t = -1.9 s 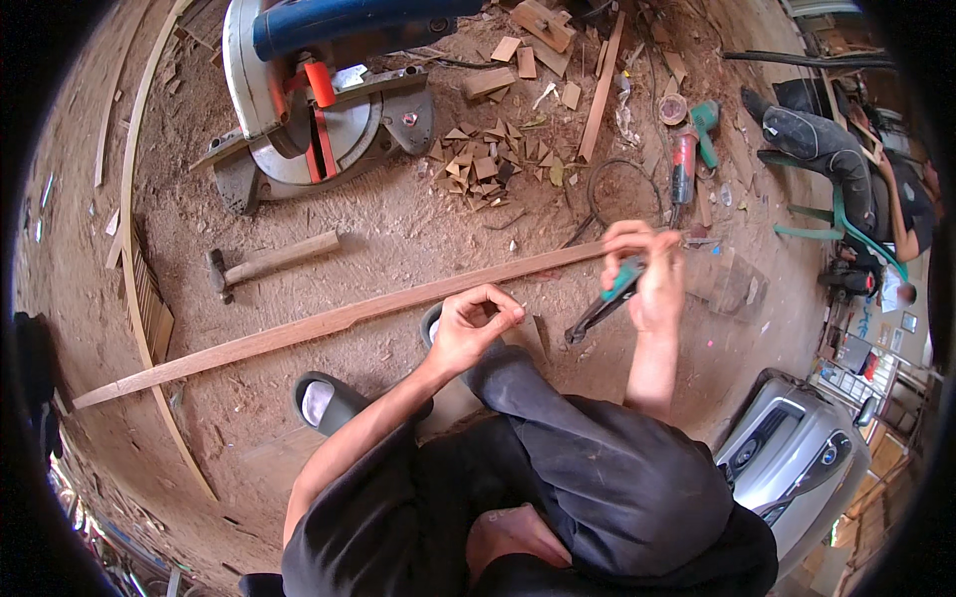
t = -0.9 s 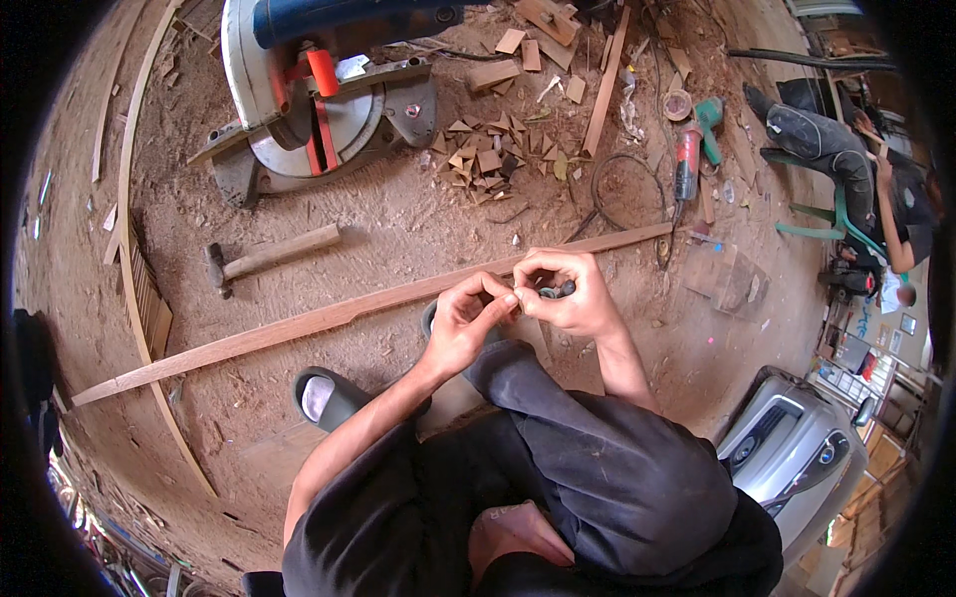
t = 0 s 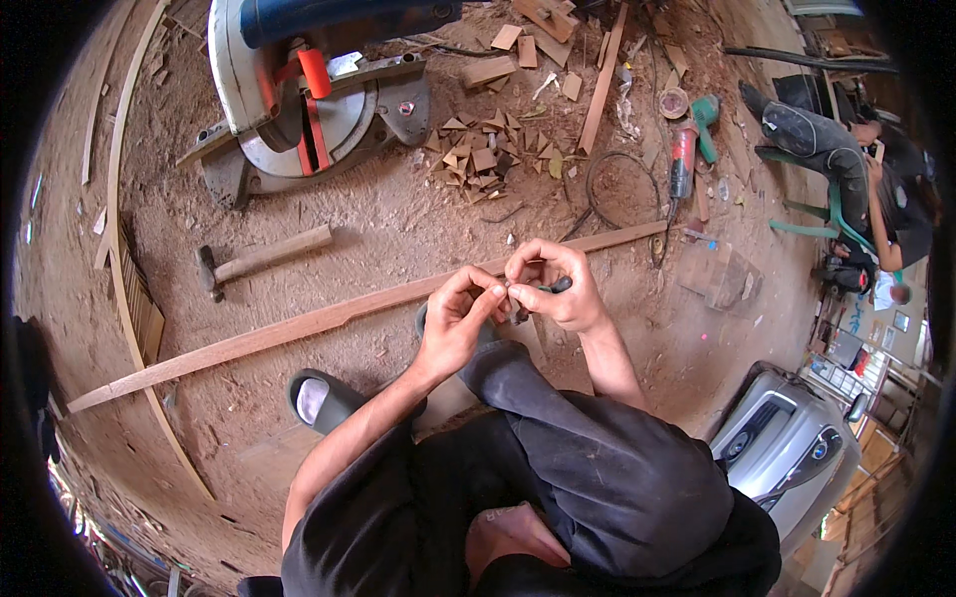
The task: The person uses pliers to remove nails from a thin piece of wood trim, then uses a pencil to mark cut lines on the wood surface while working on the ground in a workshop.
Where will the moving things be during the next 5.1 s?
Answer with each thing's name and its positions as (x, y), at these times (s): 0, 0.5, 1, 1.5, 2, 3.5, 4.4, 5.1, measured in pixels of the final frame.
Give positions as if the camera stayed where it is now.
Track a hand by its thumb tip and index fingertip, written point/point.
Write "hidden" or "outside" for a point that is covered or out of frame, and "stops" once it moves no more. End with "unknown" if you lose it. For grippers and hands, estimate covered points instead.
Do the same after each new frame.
green-handled pliers: (535, 300) (537, 309) (531, 315) (525, 313) (520, 309) (647, 302) (617, 293) (617, 293)
long reddish wood strip: (347, 309) (347, 309) (347, 309) (347, 309) (347, 309) (380, 298) (360, 311) (313, 307)
left hand: (499, 289)/(502, 292) (498, 290)/(499, 272) (499, 292)/(495, 281) (485, 277)/(485, 274) (489, 280)/(489, 273) (454, 279)/(452, 265) (454, 291)/(451, 266) (269, 360)/(250, 320)
right hand: (513, 290)/(516, 281) (514, 286)/(510, 284) (512, 287)/(504, 284) (508, 284)/(502, 281) (500, 280)/(507, 278) (680, 241)/(675, 244) (657, 224)/(648, 224) (677, 217)/(669, 214)

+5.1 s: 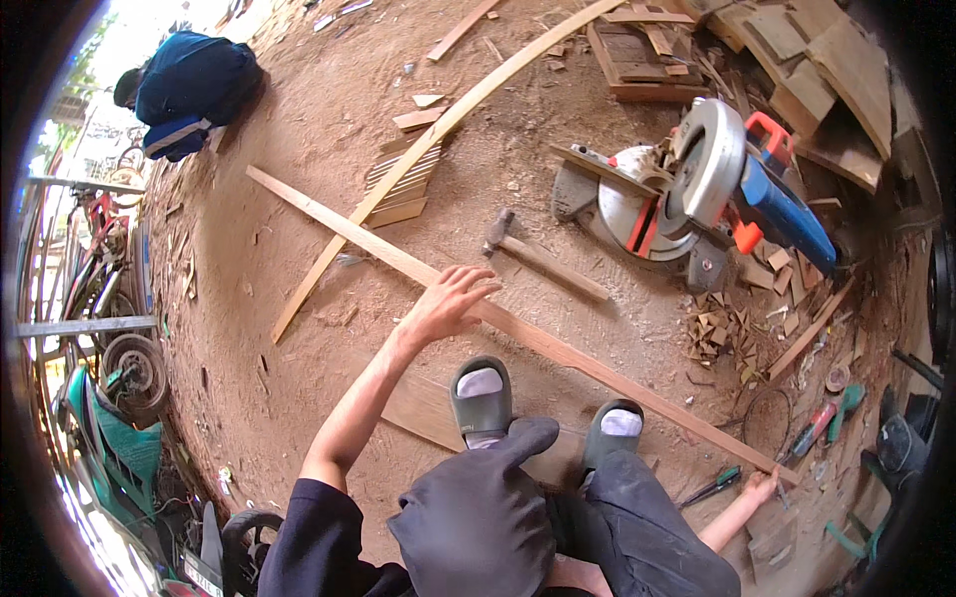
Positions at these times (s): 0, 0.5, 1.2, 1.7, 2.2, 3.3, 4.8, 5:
long reddish wood strip: (500, 319) (498, 320) (524, 326) (712, 388) (769, 136) hidden hidden hidden
left hand: (481, 324)/(503, 289) (468, 312)/(468, 292) (438, 293)/(441, 273) (368, 244)/(365, 223) (319, 146)/(304, 126) unknown
right hand: (782, 466)/(777, 461) (785, 469)/(782, 464) (793, 482)/(798, 464) (871, 471)/(881, 454) unknown

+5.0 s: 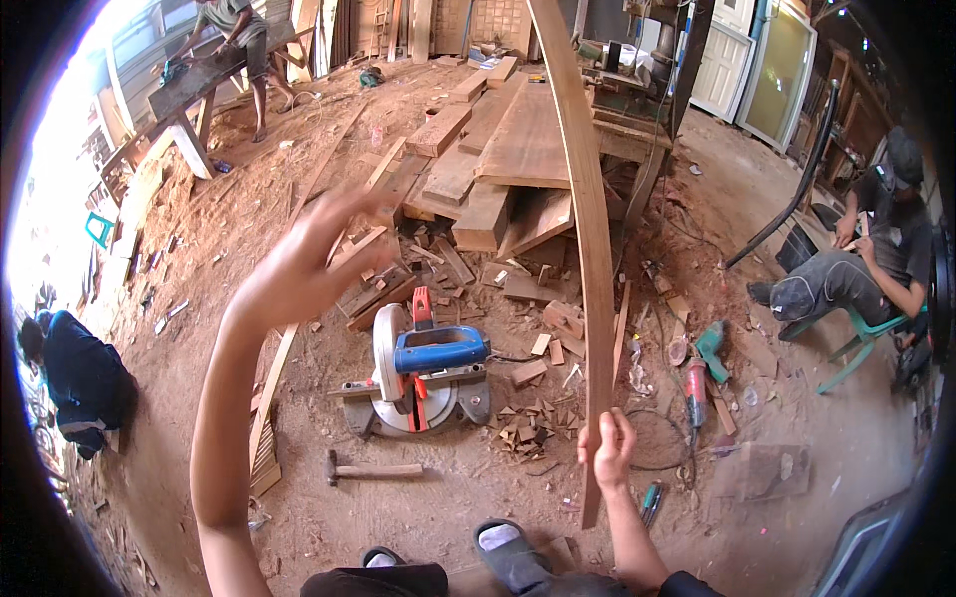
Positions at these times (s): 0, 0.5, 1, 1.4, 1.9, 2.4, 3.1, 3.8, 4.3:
long reddish wood strip: (589, 201) (546, 243) (515, 261) (498, 256) (496, 246) (494, 241) (488, 216) stops
long pale wood strip: (287, 343) (287, 343) (287, 343) (287, 343) (287, 343) (287, 343) (268, 359) (267, 346) (245, 339)
left hand: (385, 255)/(386, 196) (311, 491)/(308, 469) (343, 508)/(342, 493) (338, 511)/(337, 496) (341, 514)/(341, 501) (335, 514)/(333, 502) (268, 441)/(253, 427) (245, 440)/(234, 425) (224, 461)/(212, 446)
right hand: (602, 414)/(587, 420) (591, 388)/(584, 396) (534, 324)/(529, 334) (509, 289)/(503, 301) (493, 264)/(510, 247) (533, 317)/(540, 304) (571, 274)/(585, 257) (620, 437)/(623, 426) (601, 431)/(601, 420)

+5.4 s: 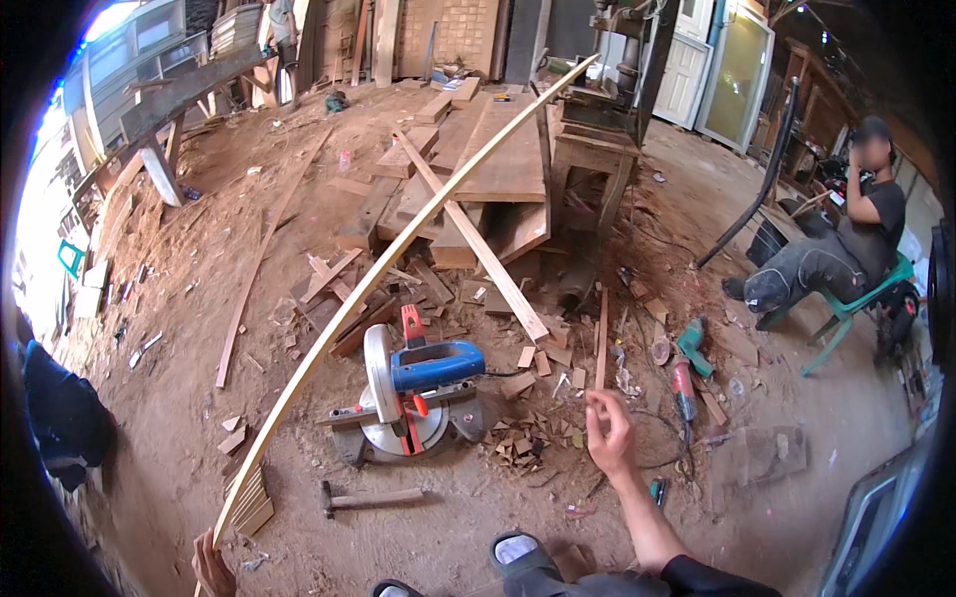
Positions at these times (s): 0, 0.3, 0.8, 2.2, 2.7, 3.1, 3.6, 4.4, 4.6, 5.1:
long pale wood strip: (366, 284) (402, 383) (299, 523) (390, 563) (415, 551) (401, 556) (404, 555) (444, 543) (417, 549) (403, 560)
small angled wood piece: hidden hidden hidden (263, 520) (288, 515) (461, 533) (460, 538) (525, 509) (547, 504) (492, 526)
left hand: (214, 547)/(207, 534) (224, 564)/(218, 545) (267, 545)/(262, 532) (266, 533)/(251, 519) (287, 529)/(282, 520) (453, 542)/(450, 529) (452, 554)/(451, 533) (392, 572)/(385, 553) (397, 566)/(390, 552) (353, 591)/(338, 572)
right hand: (591, 409)/(594, 393) (515, 350)/(513, 301) (602, 336)/(590, 327) (504, 533)/(485, 517) (454, 548)/(442, 531) (481, 527)/(478, 515) (480, 542)/(474, 526) (551, 504)/(543, 489) (574, 497)/(562, 482) (529, 512)/(519, 503)

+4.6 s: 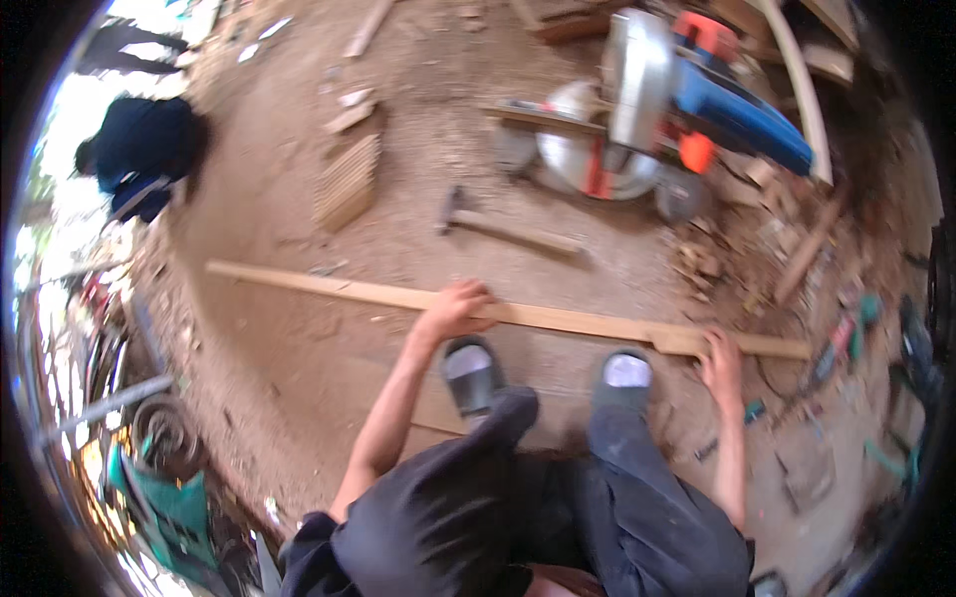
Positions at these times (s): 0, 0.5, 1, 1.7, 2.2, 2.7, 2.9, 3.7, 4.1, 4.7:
long pale wood strip: (530, 315) (507, 319) (481, 321) (477, 299) (476, 302) (462, 306) (450, 304) (453, 306) (451, 305) (437, 307)
small angled wood piece: (680, 342) (623, 332) (518, 329) (629, 308) (622, 314) (614, 317) (608, 317) (603, 318) (607, 317) (623, 317)
left hand: (492, 321)/(495, 301) (425, 328)/(419, 300) (423, 328)/(424, 304) (541, 314)/(549, 283) (585, 324)/(599, 300) (578, 326)/(589, 304) (576, 326)/(589, 301) (575, 327)/(582, 303) (594, 332)/(602, 306) (593, 332)/(604, 310)
right hand: (705, 356)/(708, 332) (665, 343)/(665, 327) (558, 331)/(556, 314) (656, 325)/(669, 297) (646, 327)/(663, 305) (642, 331)/(658, 304) (633, 333)/(645, 301) (626, 331)/(627, 305) (627, 331)/(629, 309) (688, 321)/(693, 314)

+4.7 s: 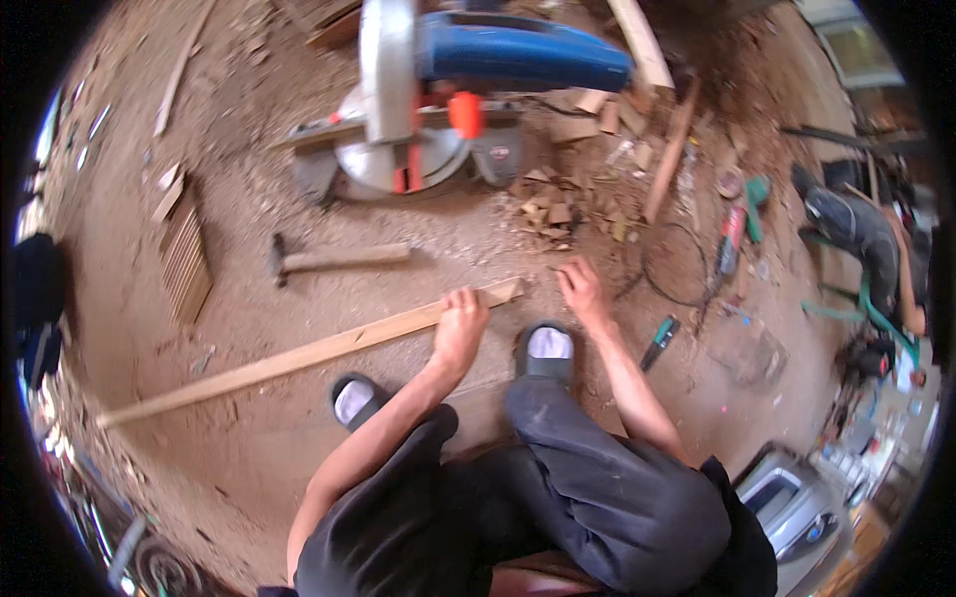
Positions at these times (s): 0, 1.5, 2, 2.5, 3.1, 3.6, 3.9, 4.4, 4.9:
small angled wood piece: (491, 296) (463, 308) (509, 295) (502, 295) (508, 295) (461, 311) (462, 310) (457, 310) (509, 293)
left hand: (468, 320)/(471, 295) (491, 310)/(489, 301) (484, 314)/(486, 305) (479, 318)/(481, 308) (486, 314)/(486, 305) (486, 317)/(487, 305) (485, 318)/(486, 307) (486, 318)/(487, 306) (485, 310)/(485, 302)
right hand: (563, 275)/(566, 266) (498, 304)/(507, 302) (437, 385)/(438, 371) (439, 331)/(449, 321) (433, 324)/(441, 339) (443, 319)/(445, 337) (444, 319)/(448, 337) (446, 324)/(451, 342) (445, 350)/(447, 338)

